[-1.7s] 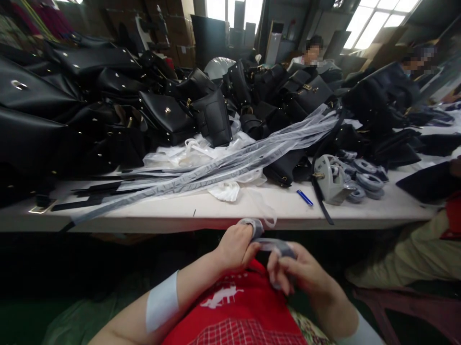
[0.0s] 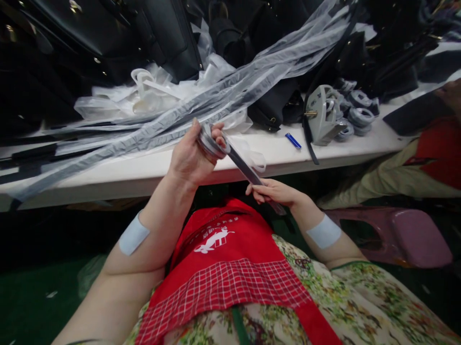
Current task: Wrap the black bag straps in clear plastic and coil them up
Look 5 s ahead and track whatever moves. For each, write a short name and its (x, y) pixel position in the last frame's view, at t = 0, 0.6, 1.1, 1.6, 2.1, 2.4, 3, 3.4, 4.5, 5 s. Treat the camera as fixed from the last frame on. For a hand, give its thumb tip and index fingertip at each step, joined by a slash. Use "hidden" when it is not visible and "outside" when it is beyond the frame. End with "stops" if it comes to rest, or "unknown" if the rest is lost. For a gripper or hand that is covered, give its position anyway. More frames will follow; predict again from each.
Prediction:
black strap in clear plastic sleeve: (218, 146) (233, 189) (227, 183) (234, 201) (234, 206) (230, 212) (210, 226) (189, 217) (190, 226) (203, 219)
small white paper strip: hidden hidden hidden hidden hidden hidden hidden hidden (185, 210) (207, 210)
left hand: (198, 119)/(221, 129) (242, 190)/(224, 199) (218, 159)/(229, 183) (236, 185)/(241, 182) (230, 188)/(235, 191) (228, 197)/(232, 198) (207, 206)/(215, 206) (180, 209)/(191, 211) (185, 210)/(194, 209) (197, 200)/(209, 203)
right hand: (252, 188)/(246, 196) (243, 197)/(244, 202) (238, 182)/(226, 179) (233, 193)/(231, 196) (234, 206)/(231, 204) (231, 216)/(230, 209) (209, 223)/(210, 217) (153, 180)/(162, 176) (178, 197)/(188, 205) (217, 207)/(231, 215)

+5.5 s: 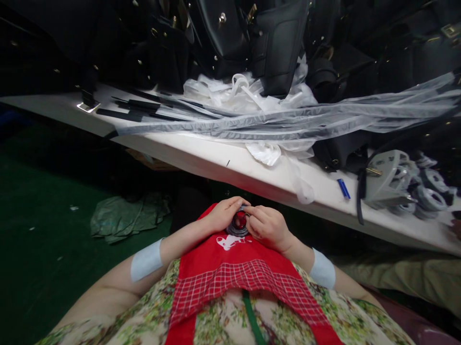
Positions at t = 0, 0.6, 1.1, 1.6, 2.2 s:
small white paper strip: (245, 213) (244, 215) (244, 217) (241, 204) (251, 207)
left hand: (244, 201)/(251, 207) (243, 205)/(251, 208) (241, 205)/(248, 209) (246, 216)/(249, 215) (250, 214)/(253, 215)
right hand: (247, 219)/(247, 223) (243, 219)/(245, 224) (246, 226)/(246, 229) (244, 209)/(248, 209) (249, 201)/(247, 204)

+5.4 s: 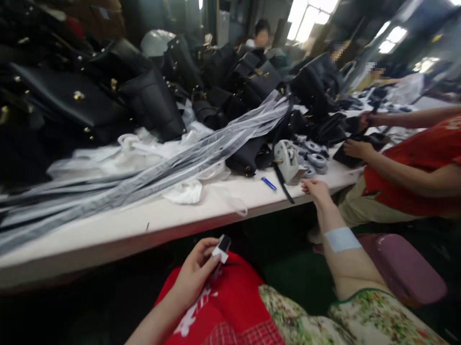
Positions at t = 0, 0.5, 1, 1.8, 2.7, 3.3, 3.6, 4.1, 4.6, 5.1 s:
black strap in clear plastic sleeve: (219, 257) (199, 259) (192, 259) (189, 264) (182, 267) (187, 262) (190, 266) (191, 264) (190, 263) (185, 263)
small white paper strip: (220, 254) (207, 253) (205, 253) (204, 256) hidden hidden (204, 258) (203, 257) (202, 257) (197, 259)
left hand: (223, 257)/(219, 247) (214, 254)/(211, 246) (207, 254)/(204, 245) (204, 257)/(205, 248) (206, 262)/(211, 264) (205, 260)/(211, 252) (205, 262)/(209, 245) (204, 262)/(205, 246) (203, 259)/(206, 246) (194, 253)/(201, 245)
right hand: (300, 180)/(302, 184) (212, 252)/(214, 255) (212, 257)/(213, 262) (214, 257)/(213, 263) (216, 255)/(209, 259) (213, 260)/(215, 264) (211, 259)/(213, 262) (207, 263)/(211, 270) (204, 261)/(211, 270) (198, 268)/(201, 271)

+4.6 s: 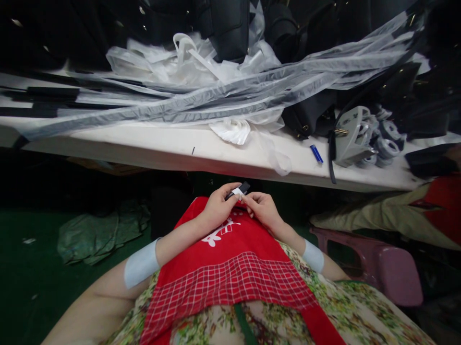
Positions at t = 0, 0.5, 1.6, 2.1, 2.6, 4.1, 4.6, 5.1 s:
black strap in clear plastic sleeve: (239, 192) (239, 189) (228, 201) (310, 158) (423, 113) stops
black strap in clear plastic sleeve: (210, 100) (210, 100) (210, 100) (210, 100) (210, 100) (289, 173) (419, 248) (272, 221)
left hand: (239, 194)/(242, 185) (235, 186)/(240, 183) (234, 182)/(238, 189) unknown
right hand: (241, 196)/(243, 206) (237, 199)/(236, 203) (248, 193)/(250, 193) (357, 153)/(346, 154) (302, 159)/(297, 158) (320, 138)/(282, 141) unknown

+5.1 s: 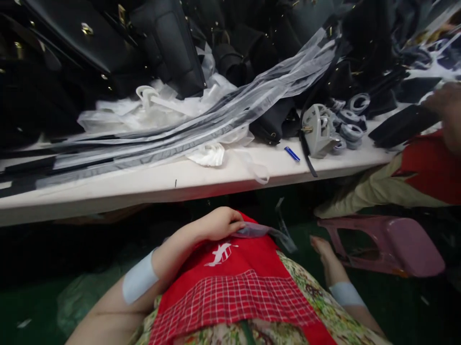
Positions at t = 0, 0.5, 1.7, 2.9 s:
black strap in clear plastic sleeve: (265, 231) (245, 225) (229, 227) (224, 232)
left hand: (246, 226)/(241, 235) (215, 246)/(210, 243) (215, 221)/(222, 233) (226, 220)/(232, 238)
right hand: (304, 229)/(307, 236) (258, 224)/(262, 227) (234, 222)/(238, 230) (224, 226)/(224, 232)

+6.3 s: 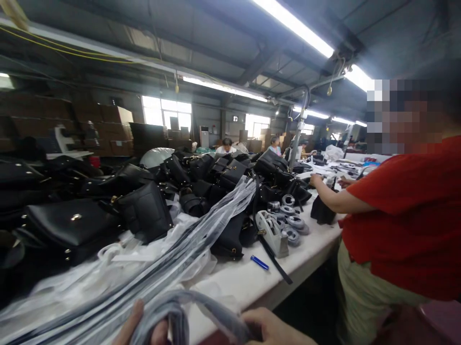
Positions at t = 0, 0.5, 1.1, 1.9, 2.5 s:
black strap in clear plastic sleeve: (180, 307) (194, 325) outside outside outside
right hand: outside/(236, 344) outside (237, 330)/outside outside outside

